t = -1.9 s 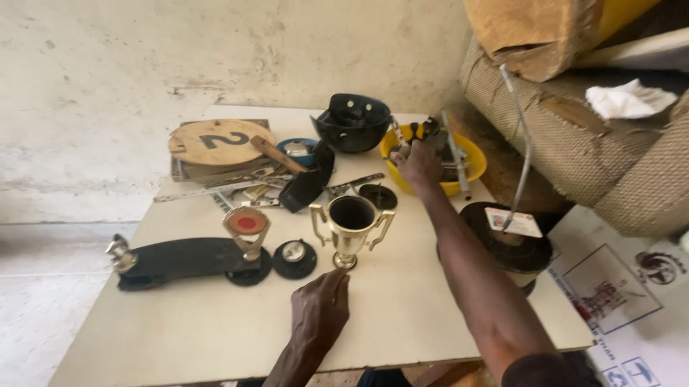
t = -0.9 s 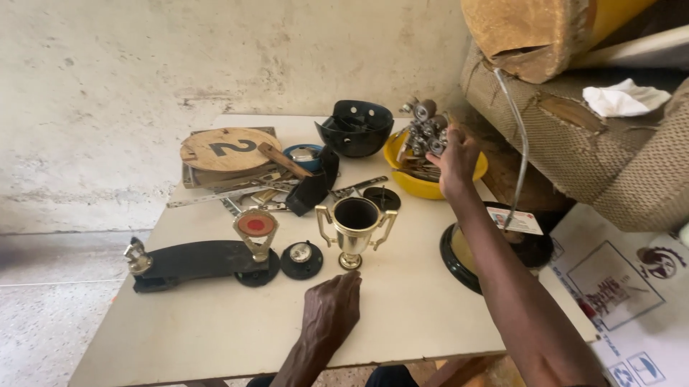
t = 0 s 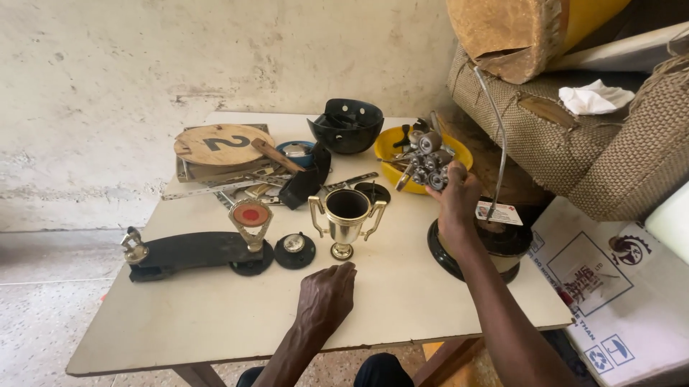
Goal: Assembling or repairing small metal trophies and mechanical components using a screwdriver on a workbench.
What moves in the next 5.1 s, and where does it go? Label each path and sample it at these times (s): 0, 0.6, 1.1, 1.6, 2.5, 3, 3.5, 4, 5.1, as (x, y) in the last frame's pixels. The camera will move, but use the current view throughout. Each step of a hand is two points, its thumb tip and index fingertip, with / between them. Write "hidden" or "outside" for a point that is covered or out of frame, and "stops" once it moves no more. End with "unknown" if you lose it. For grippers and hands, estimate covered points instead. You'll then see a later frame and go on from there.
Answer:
cluster of round metal rotors: (428, 161) (495, 242) (540, 295) (559, 338) (450, 283) (405, 286) (399, 284) (404, 280) (389, 288)
thin metal strip: (406, 177) (453, 252) (483, 285) (424, 187) hidden hidden hidden hidden hidden
small metal rotor with shiny end: hidden hidden hidden hidden hidden (387, 277) (366, 287) (361, 293) (345, 307)
left hand: (352, 273)/(352, 269) (467, 275)/(417, 213) (468, 294)/(490, 303) (431, 178)/(429, 171) (413, 249)/(430, 264) (373, 277)/(376, 262) (381, 293)/(373, 265) (382, 293)/(368, 285) (366, 316)/(353, 291)
right hand: (454, 167)/(447, 162) (546, 250)/(509, 238) (599, 306)/(552, 282) (631, 355)/(593, 339) (469, 298)/(468, 282) (425, 307)/(422, 282) (421, 307)/(423, 281) (470, 279)/(473, 269) (403, 313)/(417, 289)

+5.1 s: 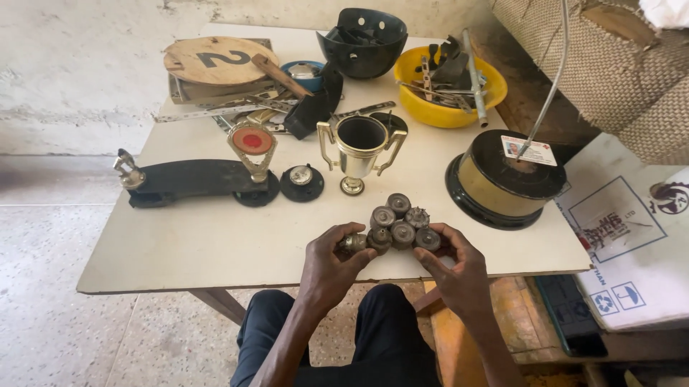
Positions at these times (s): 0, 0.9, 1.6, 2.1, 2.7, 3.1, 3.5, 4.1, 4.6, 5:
cluster of round metal rotors: (402, 226) (407, 227) (408, 226) (409, 226) (420, 222) (407, 225) stops
small metal rotor with shiny end: (353, 243) (357, 243) (371, 221) (374, 205) (405, 210) hidden hidden hidden hidden hidden
left hand: (375, 252)/(363, 228) (384, 245)/(363, 234) (394, 234)/(371, 216) (389, 220)/(375, 195) (417, 223)/(408, 200) (409, 249)/(381, 200) (411, 251)/(382, 198) stops
right hand: (414, 252)/(431, 228) (413, 250)/(433, 235) (412, 253)/(433, 233) (414, 251)/(434, 232) (414, 251)/(433, 230) (439, 227)/(452, 206) (402, 226)/(405, 196) (403, 216)/(403, 198) (403, 220)/(408, 195) (403, 217)/(415, 203)

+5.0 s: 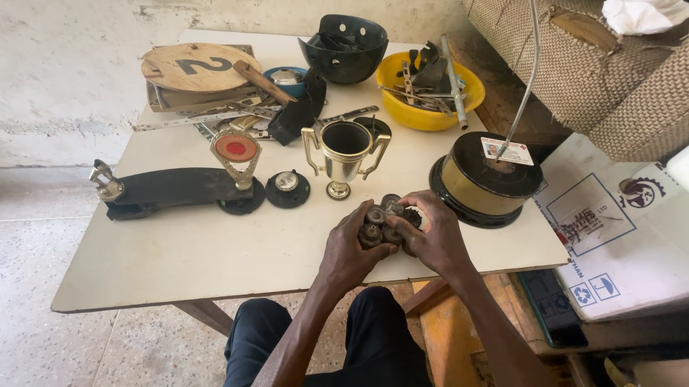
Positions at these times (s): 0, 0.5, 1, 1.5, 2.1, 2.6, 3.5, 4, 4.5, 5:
left hand: (394, 250)/(370, 199) (395, 251)/(370, 201) (395, 251)/(371, 201) (393, 251)/(370, 202) (395, 252)/(370, 202) (393, 252)/(369, 202) (392, 253)/(368, 202) (391, 252)/(368, 202) (382, 254)/(362, 221) (374, 252)/(357, 225)
right hand: (387, 219)/(399, 204) (385, 220)/(398, 204) (384, 218)/(394, 203) (379, 219)/(395, 211) (381, 218)/(393, 204) (381, 218)/(396, 205) (379, 219)/(389, 203) (380, 215)/(396, 202) (379, 219)/(395, 195) (372, 221)/(384, 201)

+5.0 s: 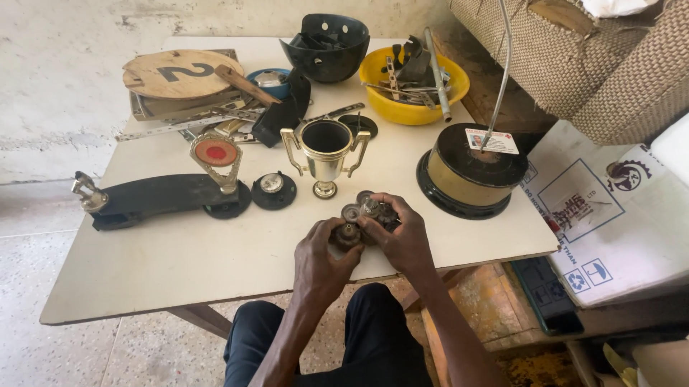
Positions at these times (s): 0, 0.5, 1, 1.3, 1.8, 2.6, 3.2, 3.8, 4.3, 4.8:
cluster of round metal rotors: (369, 214) (366, 216) (373, 216) (380, 227) (391, 221) (383, 224) stops
dark cylindrical metal rotor: (346, 235) (330, 230) (334, 210) (371, 196) (398, 188) (392, 198) (413, 188) (402, 180) (398, 183) (388, 192)
left hand: (363, 249)/(345, 223) (343, 243)/(335, 213) (352, 231)/(332, 191) (386, 216)/(363, 169) (394, 203)/(381, 153) (376, 215)/(370, 196) stops
right hand: (358, 218)/(370, 197) (358, 221)/(368, 200) (355, 224)/(381, 191) (400, 207)/(410, 180) (387, 198)/(395, 171) (388, 203)/(388, 182) (416, 176)/(415, 170) (404, 170)/(400, 165) (395, 179)/(403, 170) (383, 196)/(393, 181)

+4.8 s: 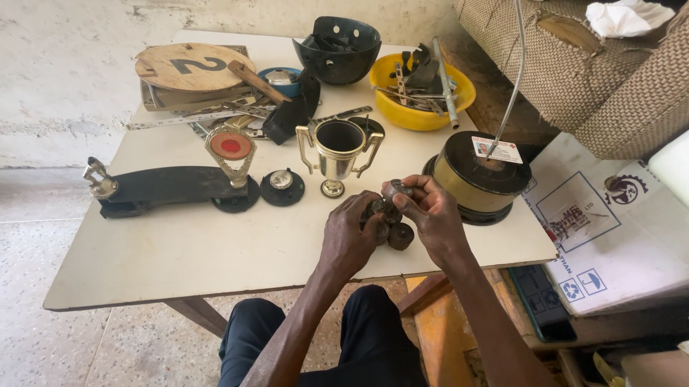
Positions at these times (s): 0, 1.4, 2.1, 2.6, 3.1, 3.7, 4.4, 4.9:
dark cylindrical metal rotor: (397, 193) (398, 198) (406, 200) (406, 202) (413, 186) (403, 210) stops
left hand: (384, 215)/(382, 199) (383, 217)/(377, 198) (416, 216)/(394, 192) (407, 217)/(393, 200) (395, 188)/(391, 178) (375, 214)/(378, 195) (373, 225)/(374, 199) (405, 235)/(364, 196)
right hand: (393, 197)/(402, 183) (385, 207)/(397, 182) (413, 191)/(406, 182) (417, 197)/(406, 188) (405, 203)/(410, 177) (389, 223)/(406, 196) (383, 226)/(408, 201) (388, 221)/(399, 201)

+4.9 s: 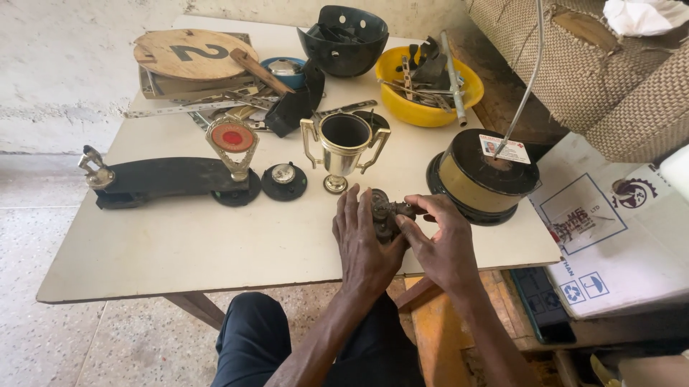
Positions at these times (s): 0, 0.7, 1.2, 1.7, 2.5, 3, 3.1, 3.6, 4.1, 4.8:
cluster of round metal rotors: (389, 216) (385, 218) (378, 217) (365, 215) (365, 217) (370, 217) (372, 216) (368, 220) (363, 215) (362, 208)
dark cylindrical metal rotor: (406, 211) (401, 213) (397, 212) (382, 209) (380, 211) (384, 210) (385, 210) (382, 212) (379, 210) (377, 209)
left hand: (410, 232)/(369, 191) (413, 232)/(360, 188) (408, 230)/(357, 190) (390, 228)/(342, 193) (390, 228)/(344, 195) (391, 229)/(343, 195) (393, 228)/(344, 195) (390, 230)/(343, 195) (387, 230)/(344, 192) (374, 235)/(337, 190)
right hand: (395, 218)/(405, 198) (403, 217)/(408, 205) (397, 218)/(402, 204) (388, 213)/(386, 198) (387, 213)/(388, 196) (389, 215)/(391, 197) (388, 217)/(392, 202) (382, 213)/(391, 204) (377, 211)/(391, 201) (385, 212)/(376, 196)

